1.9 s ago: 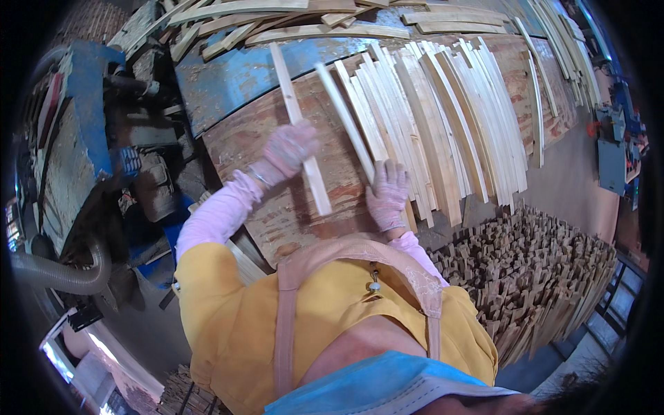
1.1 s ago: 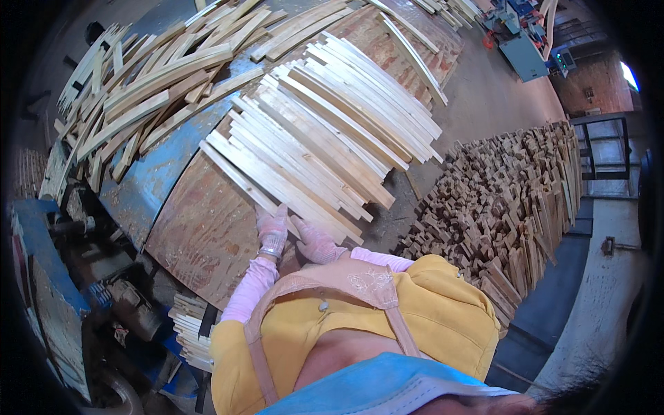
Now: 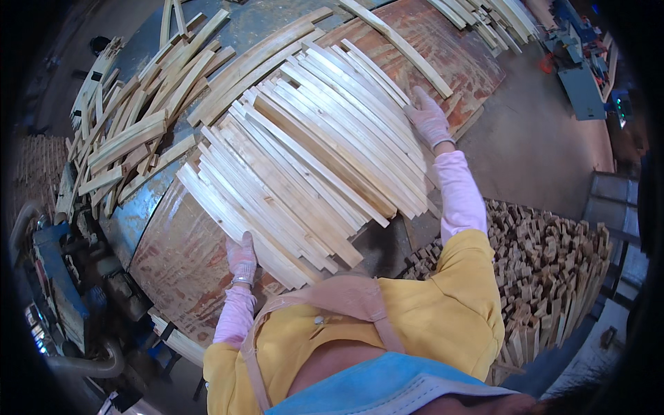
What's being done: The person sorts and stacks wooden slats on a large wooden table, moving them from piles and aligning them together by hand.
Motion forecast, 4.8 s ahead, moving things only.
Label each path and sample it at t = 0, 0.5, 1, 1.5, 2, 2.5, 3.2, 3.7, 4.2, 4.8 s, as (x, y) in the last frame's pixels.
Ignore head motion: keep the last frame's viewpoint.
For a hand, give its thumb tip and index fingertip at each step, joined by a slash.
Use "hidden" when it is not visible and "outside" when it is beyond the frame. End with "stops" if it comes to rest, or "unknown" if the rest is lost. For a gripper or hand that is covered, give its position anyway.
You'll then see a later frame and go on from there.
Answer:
wide bunch of pale wooden slats: (270, 197) (277, 198) (285, 189) (316, 156) (323, 154) (321, 148) (332, 133) (324, 136) (330, 135) (338, 137)
small bunch of pale wooden slats: (358, 130) (354, 136) (369, 119) (407, 88) (414, 89) (414, 89) (414, 78) (412, 74) (408, 81) (410, 73)
left hand: (247, 233)/(231, 229) (247, 237)/(233, 234) (274, 219)/(261, 216) (321, 184)/(297, 175) (318, 185)/(293, 173) (305, 183)/(279, 171) (400, 117)/(368, 118) (422, 104)/(385, 99) (346, 204)/(326, 184) (321, 198)/(297, 187)
right hand: (404, 107)/(412, 90) (405, 108)/(408, 105) (439, 107)/(440, 95) (385, 122)/(386, 108) (344, 166)/(354, 138) (341, 151)/(352, 118) (422, 80)/(430, 73) (434, 70)/(444, 62) (360, 173)/(371, 125) (430, 94)/(443, 67)

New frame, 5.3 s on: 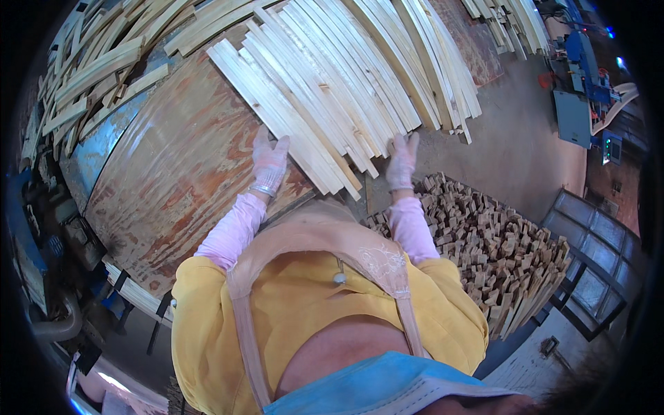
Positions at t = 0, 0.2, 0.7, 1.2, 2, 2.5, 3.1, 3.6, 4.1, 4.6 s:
wide bunch of pale wooden slats: (316, 93) (294, 95) (271, 99) (253, 55) (291, 114) (287, 130) (308, 83) (315, 83) (305, 71) (305, 71)
long tan wooden slat: hidden hidden hidden hidden hidden hidden hidden (353, 58) outside (328, 103)
left hand: (288, 139)/(272, 125) (259, 132)/(250, 122) (237, 111)/(218, 106) (209, 96)/(183, 85) (203, 173)/(228, 147) (252, 186)/(241, 162) (277, 128)/(264, 114) outside (219, 10)/(214, 0) (291, 122)/(279, 105)
right hand: (393, 136)/(410, 133) (364, 151)/(373, 142) (301, 71)/(322, 51) (296, 35)/outside (364, 109)/(364, 85) (365, 129)/(356, 110) (350, 90)/(365, 75) (344, 107)/(361, 80) (344, 66)/(352, 40) (337, 81)/(326, 79)

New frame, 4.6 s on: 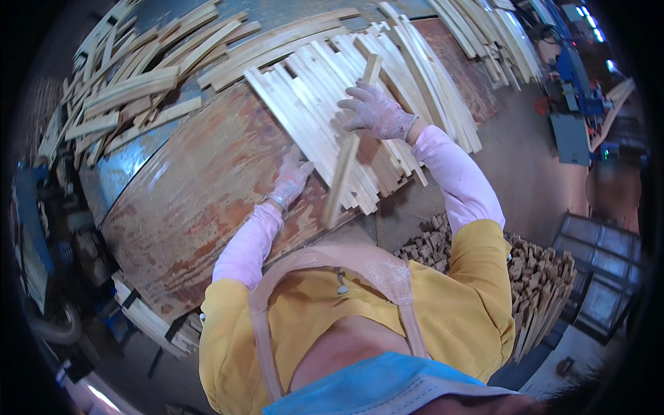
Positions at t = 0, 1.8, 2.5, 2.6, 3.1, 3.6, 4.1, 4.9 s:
wide bunch of pale wooden slats: (327, 124) (327, 124) (327, 124) (327, 124) (333, 111) (337, 111) (328, 92) outside
small bunch of pale wooden slats: (425, 88) (425, 88) (425, 88) (425, 88) (417, 89) (424, 97) (417, 77) outside
long tan wooden slat: (351, 143) (147, 119) (160, 139) stops
left hand: (312, 162)/(301, 146) (201, 137)/(207, 143) (238, 78)/(230, 60) (250, 69)/(242, 50) (312, 200)/(308, 201) (337, 197)/(317, 190) (327, 171)/(295, 159) (245, 41)/(220, 38)
right hand: (355, 125)/(345, 123) (294, 135)/(302, 114) (465, 89)/(475, 89) (471, 101)/(475, 95) (453, 99)/(450, 95) (467, 129)/(466, 123) (457, 96)/(452, 98) outside/(388, 7)

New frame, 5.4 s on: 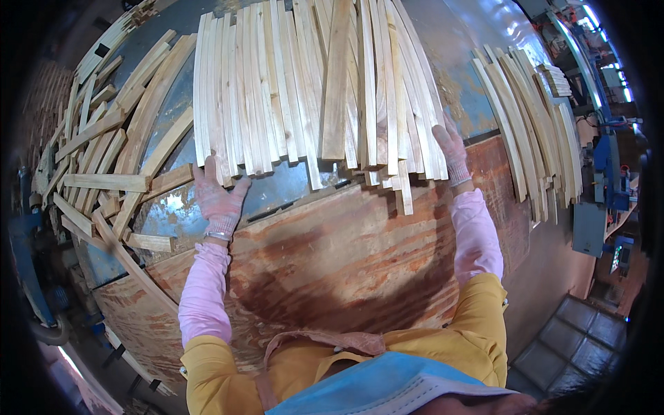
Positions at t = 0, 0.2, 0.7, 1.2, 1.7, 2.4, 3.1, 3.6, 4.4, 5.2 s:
wide bunch of pale wooden slats: (259, 91) (261, 81) (250, 47) (258, 39) (258, 39) (258, 39) (258, 39) (258, 39) (258, 39) hidden
small bunch of pale wooden slats: (386, 93) (385, 82) (365, 42) (362, 20) (359, 14) (371, 34) (379, 50) (402, 264) (398, 325) (430, 290)
left hand: (247, 184)/(206, 158) (245, 168)/(204, 149) (234, 116)/(201, 103) (345, 64)/(319, 58) (365, 112)/(336, 78) (359, 109)/(329, 74) (381, 124)/(341, 93) (367, 310)/(354, 287) (346, 302)/(329, 270) (382, 287)/(379, 267)
right hand: (433, 126)/(434, 109) (431, 107)/(429, 93) (407, 46)/(409, 41) (350, 38)/(376, 33) (347, 32)/(366, 23) (379, 45)/(404, 23) (424, 65)/(421, 61) (444, 259)/(444, 249) (434, 317)/(469, 280) (443, 274)/(454, 253)

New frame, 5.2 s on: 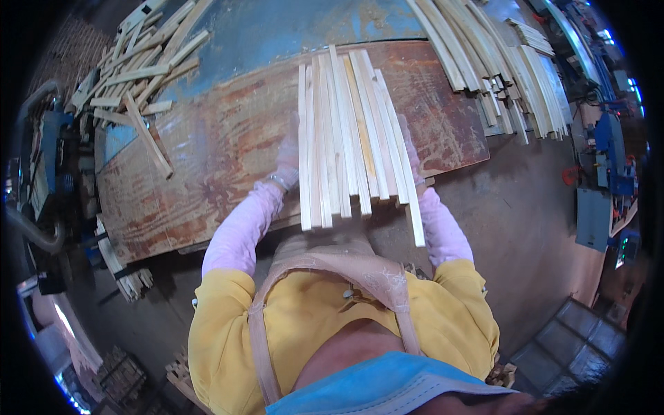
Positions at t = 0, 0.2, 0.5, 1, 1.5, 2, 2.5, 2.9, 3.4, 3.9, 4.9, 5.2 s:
small bunch of pale wooden slats: (353, 135) (341, 127) (338, 122) (338, 122) (338, 122) (338, 122) (338, 122) (338, 122) (338, 122) (336, 122) (341, 119) (408, 119)
narrow pale wooden slat: (403, 156) (380, 143) (381, 143) (364, 116) (254, 137) (252, 131) (252, 131) (252, 131) (252, 131) hidden hidden hidden
brownish wooden slat: hidden hidden hidden hidden (323, 132) (320, 135) (312, 115) (285, 109) (208, 168) (205, 176) stops
thick light wooden slat: hidden hidden hidden (367, 106) (379, 118) (381, 121) (387, 119) (387, 115) (391, 119) (383, 110) (237, 157) (237, 157)
left hand: (313, 138)/(311, 120) (308, 146)/(306, 128) (307, 150)/(303, 134) (342, 150)/(329, 137) (270, 158)/(246, 143) (316, 72)/(310, 62) (330, 88)/(310, 66) (313, 63)/(280, 47) (216, 129)/(198, 126) (321, 148)/(302, 133) (322, 160)/(306, 142) (390, 158)/(370, 138)
right hand: (377, 140)/(385, 120) (385, 146)/(384, 124) (395, 176)/(400, 163) (366, 191)/(375, 170) (390, 151)/(392, 145) (392, 161)/(394, 156) (401, 160)/(400, 157) (402, 157)/(400, 152) (404, 157)/(403, 152) (392, 148)/(396, 139) (356, 154)/(376, 130) (423, 151)/(427, 125)

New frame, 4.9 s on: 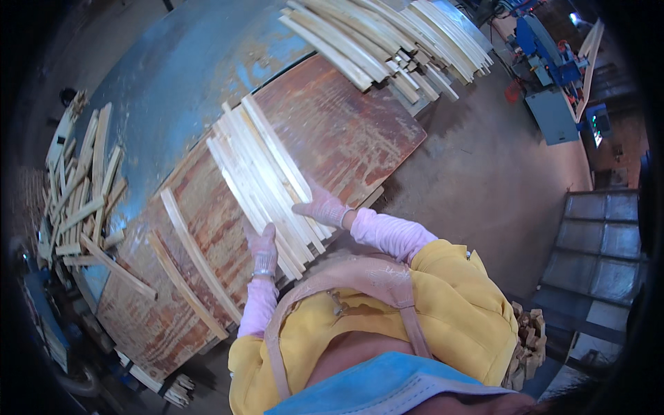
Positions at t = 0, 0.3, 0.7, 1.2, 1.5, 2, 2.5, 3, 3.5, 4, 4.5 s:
small bunch of pale wooden slats: (270, 182) (332, 151) (455, 86) (501, 65) (500, 52) (474, 38) (475, 42) (468, 37) stops
left hand: (273, 223)/(252, 211) (332, 194)/(306, 183) (449, 122)/(427, 100) (494, 80)/(479, 69) (501, 62)/(488, 56) (491, 57)/(475, 49) (507, 78)/(499, 72) (507, 79)/(503, 76) (501, 96)/(492, 94) (489, 149)/(476, 150) (446, 212)/(433, 221)
right hand: (299, 207)/(308, 173) (359, 173)/(354, 143) (465, 117)/(461, 98) (507, 84)/(504, 77) (507, 65)/(502, 60) (482, 51)/(476, 44) (482, 49)/(474, 44) (482, 51)/(477, 44) (485, 50)/(484, 41) (489, 140)/(477, 139) (432, 183)/(412, 183)

